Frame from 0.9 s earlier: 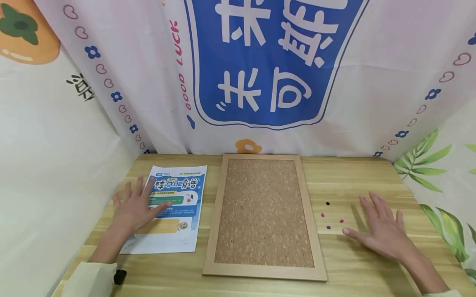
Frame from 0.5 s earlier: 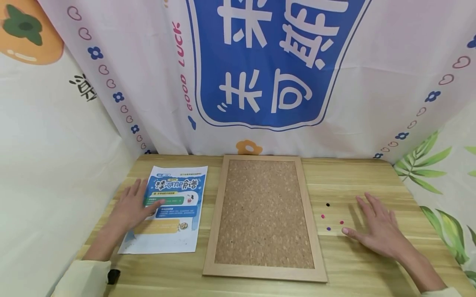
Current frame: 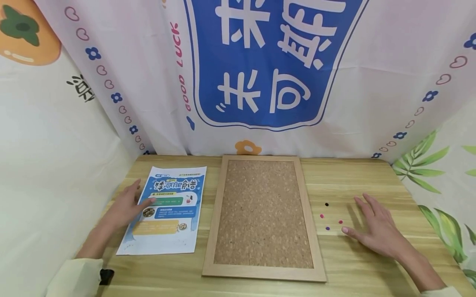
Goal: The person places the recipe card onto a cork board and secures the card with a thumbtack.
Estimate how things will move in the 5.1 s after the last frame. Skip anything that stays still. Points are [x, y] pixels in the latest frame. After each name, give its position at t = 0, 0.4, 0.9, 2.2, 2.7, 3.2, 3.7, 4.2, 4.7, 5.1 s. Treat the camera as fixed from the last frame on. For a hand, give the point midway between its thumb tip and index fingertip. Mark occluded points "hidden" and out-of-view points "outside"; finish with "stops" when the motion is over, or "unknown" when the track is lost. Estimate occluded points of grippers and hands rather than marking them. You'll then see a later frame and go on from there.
blue and white recipe sheet: [167, 207] [167, 207] [169, 207] [172, 206] [165, 198] [179, 192] [200, 192] [218, 197] [236, 199] [248, 202]
left hand: [142, 188] [137, 190] [136, 195] [139, 191] [133, 185] [143, 182] [164, 181] [184, 183] [201, 184] [213, 187]
right hand: [342, 212] [341, 214] [338, 216] [334, 218] [334, 219] [334, 220] [332, 220] [331, 221] [330, 220] [327, 218]

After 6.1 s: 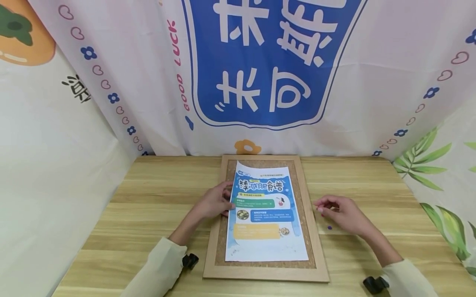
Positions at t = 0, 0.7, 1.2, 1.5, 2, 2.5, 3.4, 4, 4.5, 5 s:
red thumbtack: [318, 209] [301, 205] [296, 203] [291, 202] [284, 198] [282, 197] [274, 188] [267, 184] [263, 182] [257, 181]
right hand: [310, 208] [294, 203] [289, 203] [284, 201] [277, 198] [275, 196] [267, 189] [259, 184] [255, 182] [250, 181]

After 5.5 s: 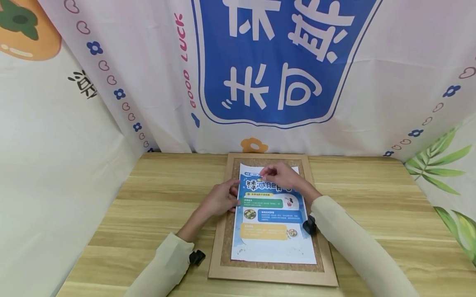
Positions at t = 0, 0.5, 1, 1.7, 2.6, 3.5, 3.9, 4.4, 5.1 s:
red thumbtack: [262, 177] [259, 173] [257, 171] stops
right hand: [255, 176] [253, 173] [251, 171] [249, 170] stops

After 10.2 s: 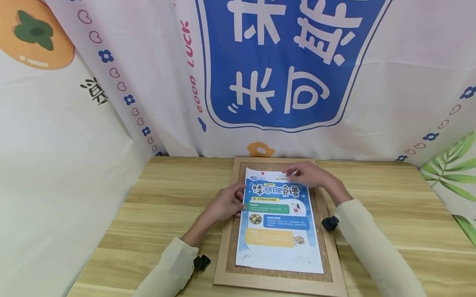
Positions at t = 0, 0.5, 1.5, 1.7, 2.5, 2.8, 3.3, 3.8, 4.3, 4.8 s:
black thumbtack: hidden [346, 211] [346, 211] [346, 211] [347, 213] [346, 213] [344, 213] [340, 212] [333, 208] [326, 203]
right hand: [278, 175] [309, 185] [337, 209] [337, 214] [338, 215] [337, 215] [337, 215] [332, 212] [325, 208] [318, 203]

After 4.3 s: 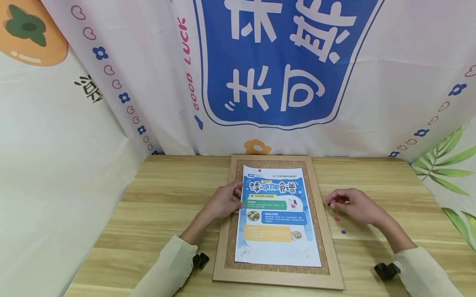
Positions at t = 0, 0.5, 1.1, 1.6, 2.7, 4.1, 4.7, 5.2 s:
black thumbtack: [329, 204] [322, 198] [314, 193] [309, 190] [300, 181] [295, 175] [291, 172] [289, 172]
right hand: [321, 204] [314, 199] [306, 192] [302, 189] [294, 181] [287, 174] [284, 171] [282, 171]

